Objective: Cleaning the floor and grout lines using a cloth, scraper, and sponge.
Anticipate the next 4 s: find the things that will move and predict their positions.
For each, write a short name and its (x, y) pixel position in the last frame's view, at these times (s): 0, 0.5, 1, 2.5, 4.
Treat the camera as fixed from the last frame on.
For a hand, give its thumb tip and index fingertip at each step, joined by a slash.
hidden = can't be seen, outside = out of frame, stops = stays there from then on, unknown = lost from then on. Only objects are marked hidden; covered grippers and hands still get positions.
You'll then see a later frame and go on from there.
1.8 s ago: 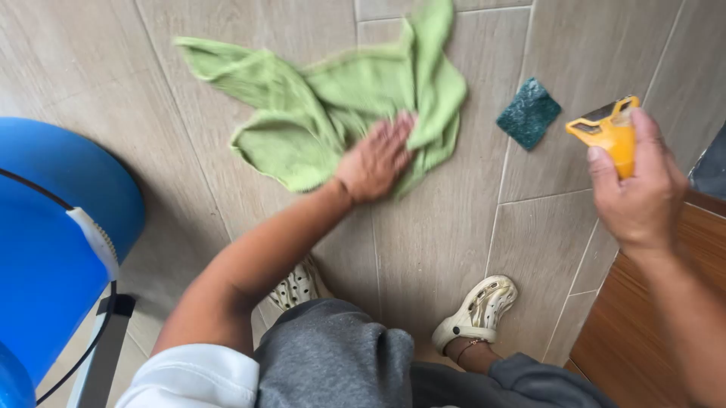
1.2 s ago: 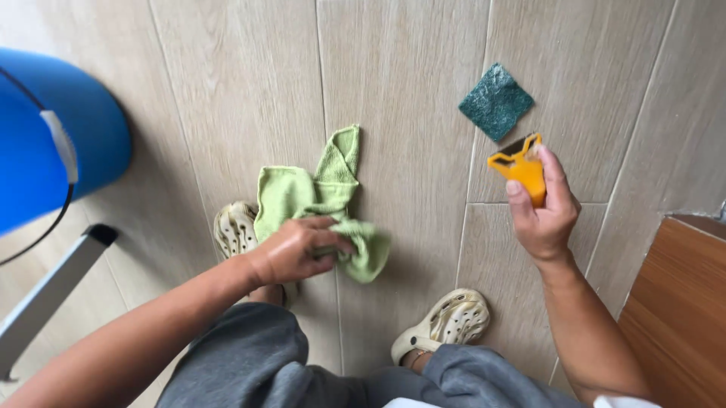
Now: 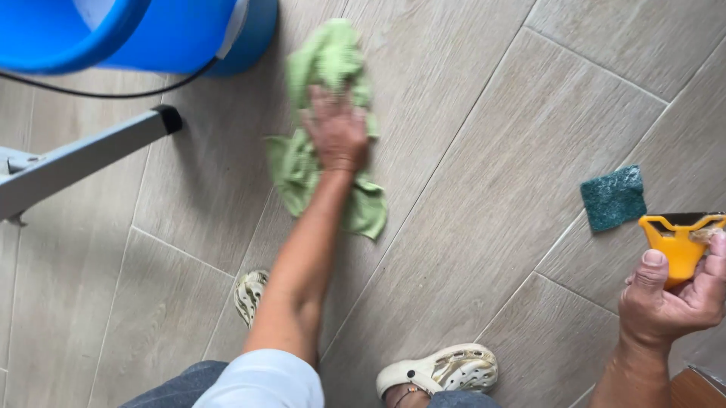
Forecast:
light green cloth: (326, 130) (235, 237) (403, 71) (342, 102) (214, 155)
yellow scraper: (682, 253) (698, 263) (716, 299) outside (375, 97)
left hand: (360, 117)/(343, 87) (236, 201)/(218, 191) (464, 66)/(474, 28) (393, 129)/(408, 98) (251, 158)/(233, 127)
right hand: (651, 259)/(700, 238) (666, 274)/outside (684, 310)/outside (698, 355)/outside (370, 103)/(372, 88)

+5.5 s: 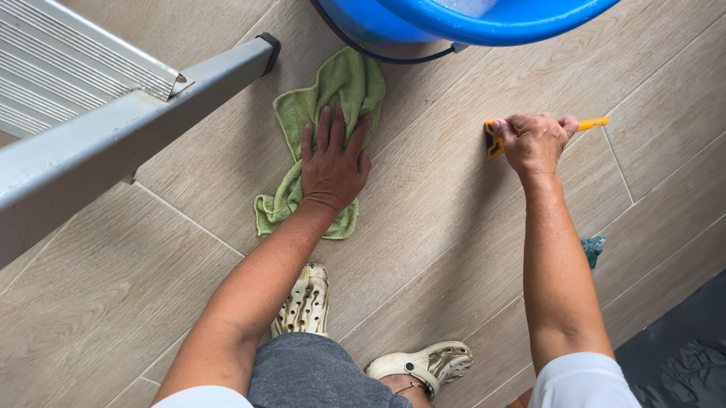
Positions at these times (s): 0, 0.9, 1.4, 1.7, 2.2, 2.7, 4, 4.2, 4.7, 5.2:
light green cloth: (323, 138) (323, 137) (322, 137) (323, 137) (323, 138) (323, 138) (321, 140) (321, 143) (347, 137) (433, 218)
yellow scraper: (524, 133) (508, 147) (498, 168) (508, 147) (500, 118) (499, 116) (509, 106) (542, 76) (539, 187) (562, 258)
left hand: (362, 154)/(365, 117) (361, 153)/(366, 115) (362, 152)/(365, 114) (362, 153)/(365, 115) (362, 154)/(365, 116) (363, 155)/(365, 117) (363, 154)/(364, 118) (361, 157)/(363, 120) (403, 135)/(414, 98) (462, 265)/(473, 265)
right hand: (496, 118)/(501, 126) (484, 133)/(489, 142) (466, 163)/(476, 168) (478, 138)/(486, 149) (471, 101)/(479, 113) (469, 106)/(476, 116) (492, 86)/(493, 97) (530, 51)/(527, 58) (555, 167)/(552, 168) (584, 247)/(576, 250)

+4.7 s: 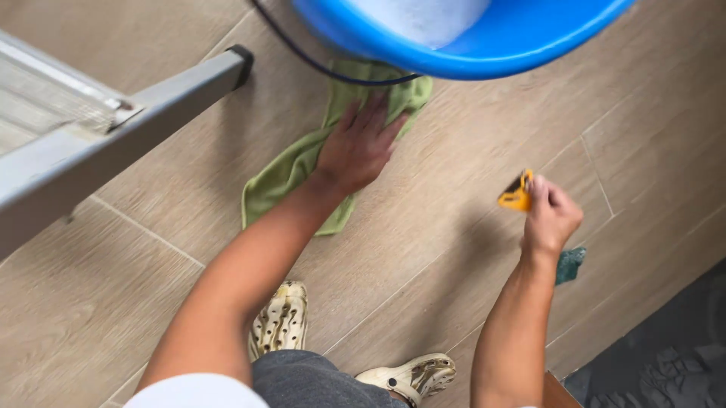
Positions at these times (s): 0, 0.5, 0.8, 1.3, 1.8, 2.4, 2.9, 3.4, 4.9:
light green cloth: (331, 145) (419, 225) (342, 236) (284, 150) stops
yellow scraper: (522, 196) (544, 266) (485, 224) (451, 130) (448, 130) (452, 129) (446, 131) (445, 130) (396, 138)
left hand: (388, 144)/(399, 108) (447, 272)/(458, 271) (372, 247)/(398, 244) (330, 153)/(332, 116) stops
right hand: (538, 177)/(535, 178) (566, 257)/(558, 258) (500, 208)/(500, 208) (418, 116)/(430, 123) (417, 119)/(427, 125) (422, 112)/(430, 121) (416, 115)/(424, 124) (415, 115)/(424, 124) (385, 142)/(407, 125)

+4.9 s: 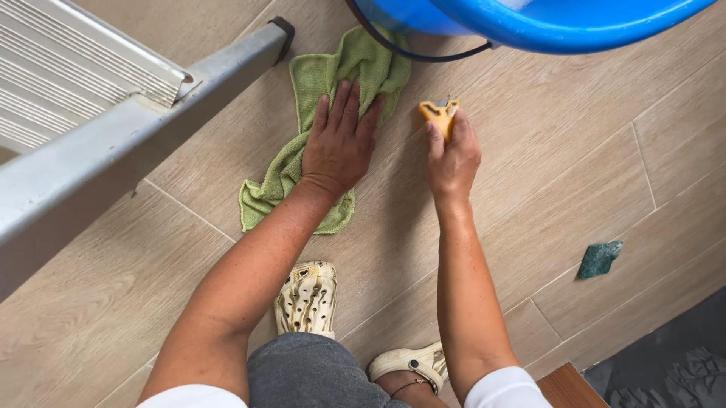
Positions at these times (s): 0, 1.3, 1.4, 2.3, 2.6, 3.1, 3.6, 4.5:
yellow scraper: (442, 120) (439, 119) (444, 115) (520, 85) (514, 81) (500, 88) (484, 120) (440, 123)
right hand: (430, 124)/(455, 107) (427, 123)/(449, 110) (433, 117)/(452, 113) (494, 95)/(523, 56) (482, 78)/(490, 78) (466, 86)/(473, 97) (468, 102)/(478, 101) (428, 133)/(452, 110)

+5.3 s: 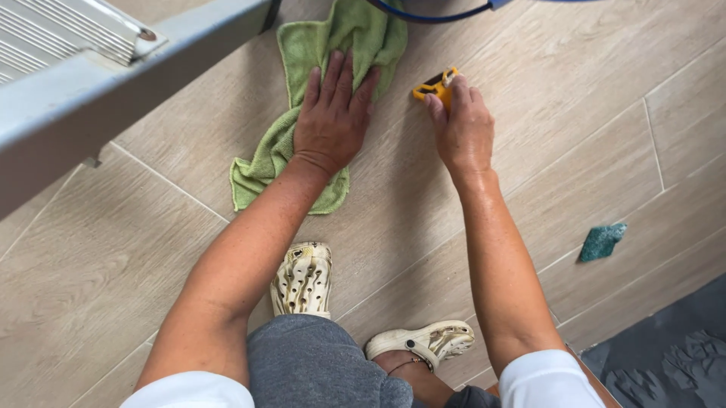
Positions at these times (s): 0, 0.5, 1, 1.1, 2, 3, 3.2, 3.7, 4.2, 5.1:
light green cloth: (321, 97) (323, 96) (318, 100) (316, 95) (365, 193) (364, 193) (363, 195) (363, 195) (370, 193) (234, 169)
yellow scraper: (440, 93) (443, 91) (438, 89) (439, 84) (439, 106) (443, 99) (443, 90) (435, 106) (474, 61) (502, 194)
left hand: (369, 108)/(375, 68) (367, 105)/(374, 64) (366, 108)/(372, 67) (365, 105)/(371, 66) (409, 232)/(422, 227) (409, 232)/(428, 227) (408, 232)/(427, 225) (410, 235)/(422, 226) (412, 233)/(435, 222) (274, 166)/(256, 133)
right hand: (426, 99)/(450, 86) (430, 93)/(451, 84) (427, 93)/(447, 87) (431, 91)/(446, 95) (431, 112)/(465, 88) (437, 105)/(462, 87) (439, 92)/(460, 83) (428, 110)/(455, 93) (472, 62)/(486, 54) (499, 192)/(531, 173)

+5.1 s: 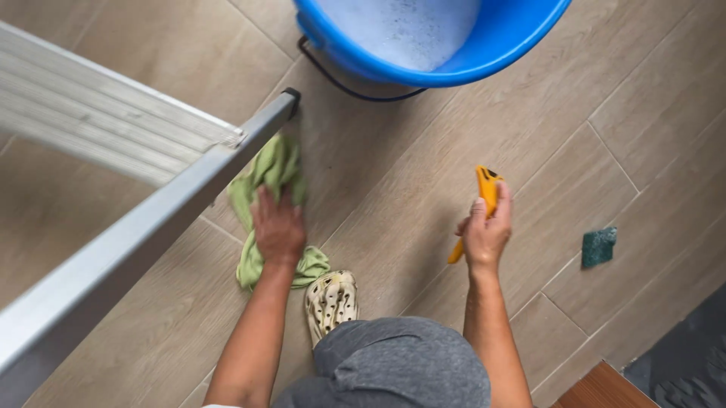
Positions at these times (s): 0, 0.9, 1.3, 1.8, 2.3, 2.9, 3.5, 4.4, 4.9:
light green cloth: (270, 213) (282, 209) (250, 231) (250, 227) (249, 228) (250, 227) (298, 239) (286, 199) (286, 195)
yellow scraper: (482, 202) (417, 218) (362, 196) (363, 192) (358, 197) (344, 168) (432, 184) (429, 158) (429, 160)
left hand: (300, 208)/(285, 184) (326, 206)/(315, 182) (294, 219)/(278, 196) (293, 217)/(279, 195) (294, 219)/(280, 196) (294, 221)/(281, 199) (355, 248)/(365, 226) (325, 188)/(313, 163) (324, 186)/(313, 162)
right hand: (478, 200)/(501, 182) (412, 233)/(416, 206) (359, 210)/(354, 191) (359, 212)/(354, 192) (357, 210)/(350, 189) (347, 192)/(339, 168) (425, 197)/(426, 176) (424, 171)/(421, 151) (422, 175)/(418, 151)

